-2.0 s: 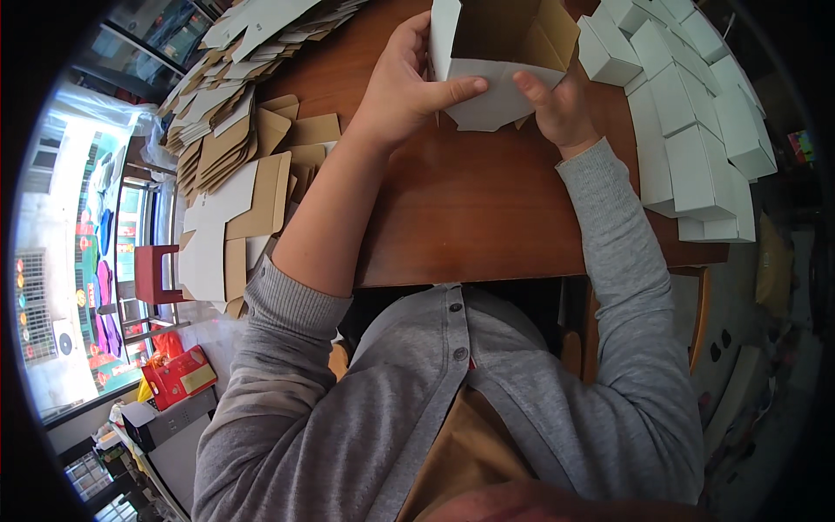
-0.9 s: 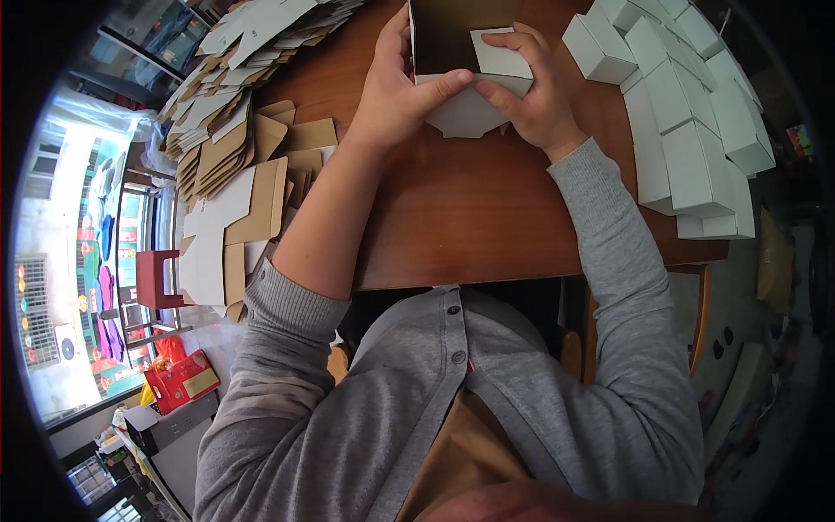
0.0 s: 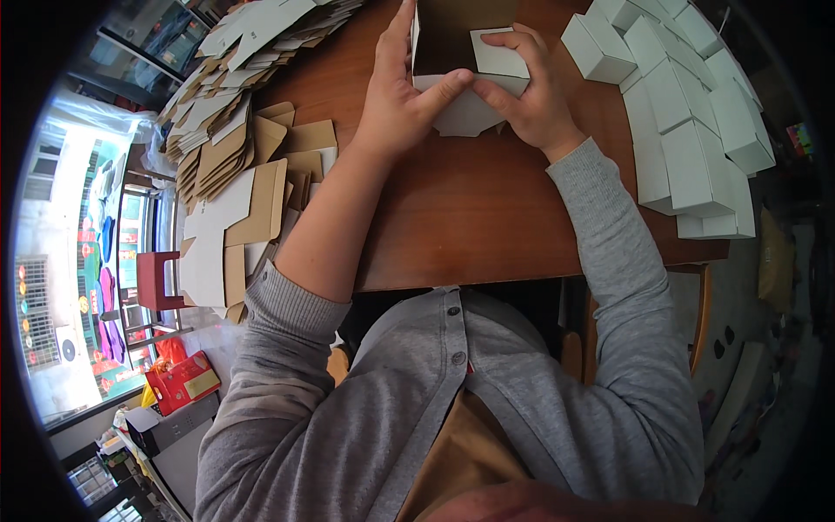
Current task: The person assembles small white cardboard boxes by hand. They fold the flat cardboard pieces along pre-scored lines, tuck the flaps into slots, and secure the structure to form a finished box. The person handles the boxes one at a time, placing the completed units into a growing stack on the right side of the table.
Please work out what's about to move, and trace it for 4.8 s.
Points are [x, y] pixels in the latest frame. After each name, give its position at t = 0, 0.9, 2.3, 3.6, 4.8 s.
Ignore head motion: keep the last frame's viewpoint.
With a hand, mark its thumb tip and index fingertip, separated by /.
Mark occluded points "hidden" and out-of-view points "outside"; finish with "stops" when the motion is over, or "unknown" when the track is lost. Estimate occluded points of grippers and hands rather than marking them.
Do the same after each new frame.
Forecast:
small white cardboard box: [470, 72] [469, 73] [481, 78] stops
left hand: [471, 76]/outside [472, 80]/[448, 51] [484, 96]/[453, 39] [464, 76]/[438, 33] [472, 88]/[434, 28]
right hand: [471, 88]/[487, 40] [471, 87]/[487, 41] [545, 34]/[529, 6] [528, 44]/[523, 35] [523, 53]/[506, 31]

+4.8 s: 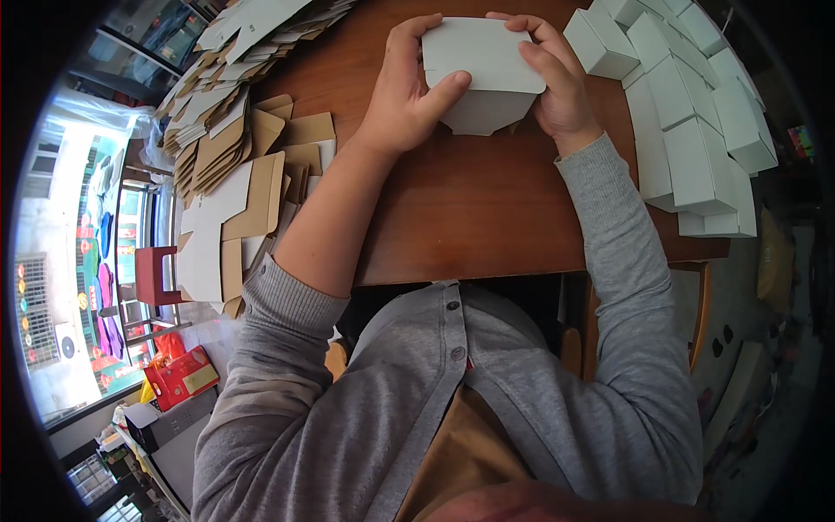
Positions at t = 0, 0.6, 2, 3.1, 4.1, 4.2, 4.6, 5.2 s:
left hand: [474, 80]/[434, 20] [477, 74]/[435, 22] [485, 93]/[434, 12] [469, 66]/[429, 11] [452, 58]/[431, 12] [449, 58]/[431, 12] [430, 45]/[432, 17] [484, 86]/[439, 6]
right hand: [525, 46]/[508, 23] [501, 60]/[494, 23] [533, 37]/[516, 25] [497, 56]/[489, 38] [496, 58]/[488, 43] [495, 58]/[488, 42] [496, 56]/[488, 38] [487, 66]/[498, 13]

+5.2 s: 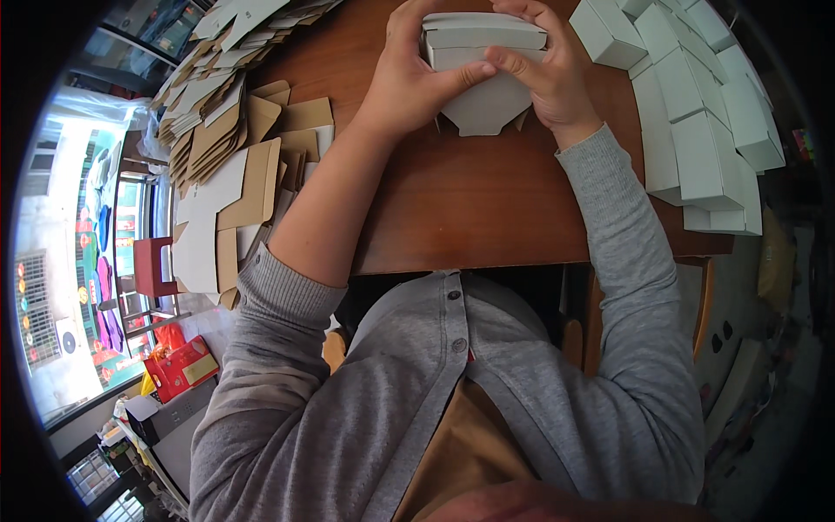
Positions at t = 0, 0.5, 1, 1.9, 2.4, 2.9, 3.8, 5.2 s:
small white cardboard box: [484, 68] [479, 68] [477, 67] [480, 69] [482, 69] [485, 71] [479, 75] [468, 78]
left hand: [488, 70]/outside [486, 63]/outside [483, 63]/outside [485, 69]/[450, 7] [490, 72]/[452, 5] [493, 78]/[458, 5] [452, 35]/[455, 14] [471, 45]/[454, 28]
right hand: [492, 49]/outside [487, 48]/outside [487, 48]/outside [531, 22]/[499, 6] [522, 25]/[502, 15] [513, 25]/[502, 17] [505, 28]/[495, 18] [487, 43]/[484, 22]

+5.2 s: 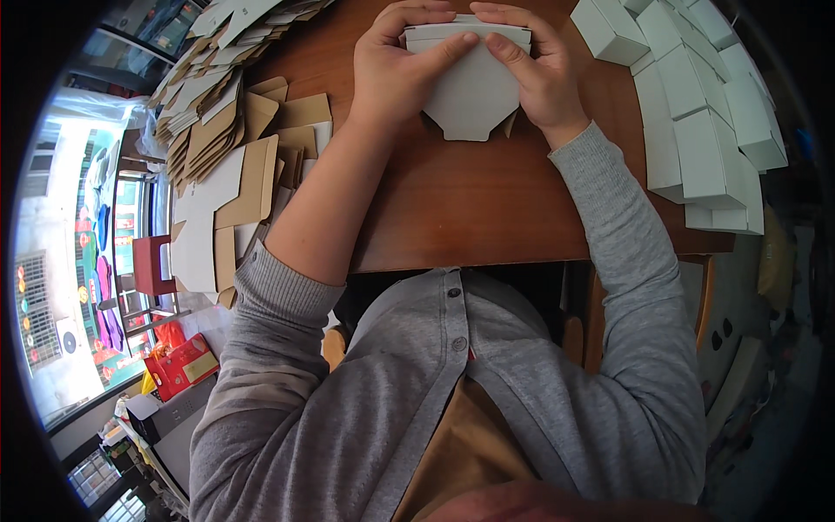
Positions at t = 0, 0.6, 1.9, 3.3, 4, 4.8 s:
left hand: [471, 39]/[454, 22] [464, 38]/[451, 26] [388, 5]/[427, 8] [452, 40]/[456, 35] [443, 38]/[453, 33] [436, 36]/[454, 23]
right hand: [488, 37]/[485, 16] [479, 47]/[485, 24] [471, 116]/outside [491, 36]/[480, 31] [533, 18]/outside [486, 40]/[501, 10]

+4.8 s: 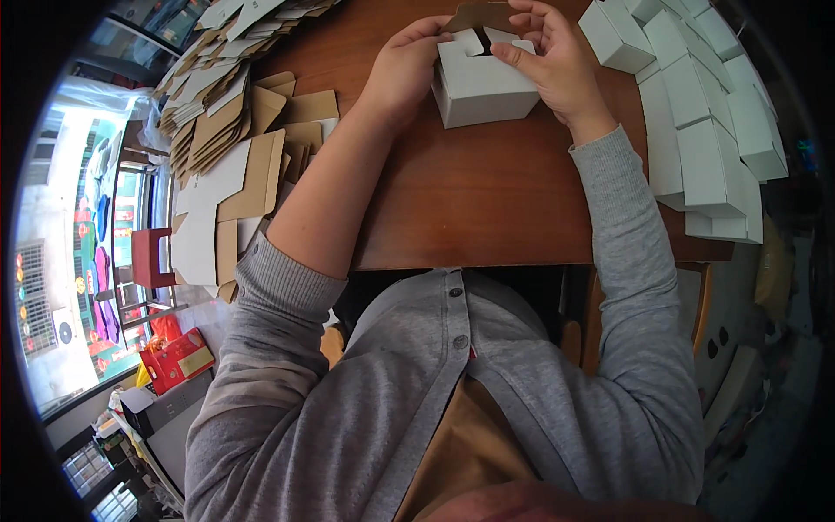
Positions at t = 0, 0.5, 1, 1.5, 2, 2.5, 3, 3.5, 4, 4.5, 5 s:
left hand: [446, 38]/[464, 26] [462, 59]/[477, 35] [474, 55]/[468, 46] [480, 55]/[458, 35] [479, 56]/[456, 37] [471, 57]/[456, 31] stops
right hand: [496, 43]/[511, 14] [508, 40]/[506, 31] [527, 51]/[517, 55] [478, 68]/[476, 25] [459, 107]/[490, 26] [455, 107]/[492, 27] [455, 108]/[485, 27] [446, 120]/[473, 29] [448, 123]/[475, 29] [447, 120]/[472, 27] [484, 86]/[470, 51]

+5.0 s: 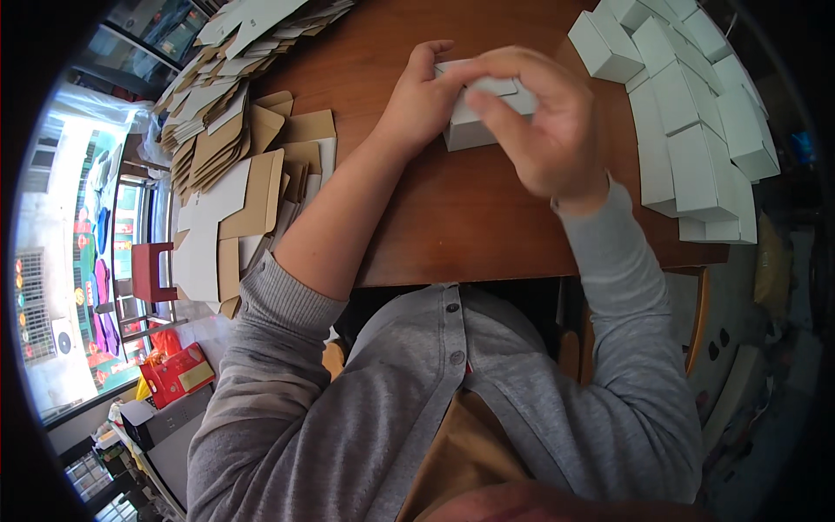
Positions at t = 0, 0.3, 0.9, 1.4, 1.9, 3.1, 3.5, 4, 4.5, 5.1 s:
small white cardboard box: [487, 104] [486, 101] [487, 100] [478, 90] [460, 71] [459, 70] [459, 69] [458, 70] [459, 71] [476, 85]
left hand: [461, 77]/[449, 46] [456, 73]/[448, 49] [455, 71]/[447, 50] [454, 68]/[445, 52] [431, 56]/[416, 46] [433, 53]/[411, 43] [433, 51]/[411, 41] [432, 52]/[412, 42] [433, 51]/[413, 42] [429, 38]/[434, 43]
right hand: [472, 108]/[459, 72] [671, 306]/[431, 413] [581, 387]/[384, 407] [455, 72]/[467, 21] [442, 153]/[458, 55] [439, 148]/[461, 47] [432, 171]/[440, 60] [430, 179]/[436, 67] [477, 88]/[503, 31] [529, 54]/[521, 35]

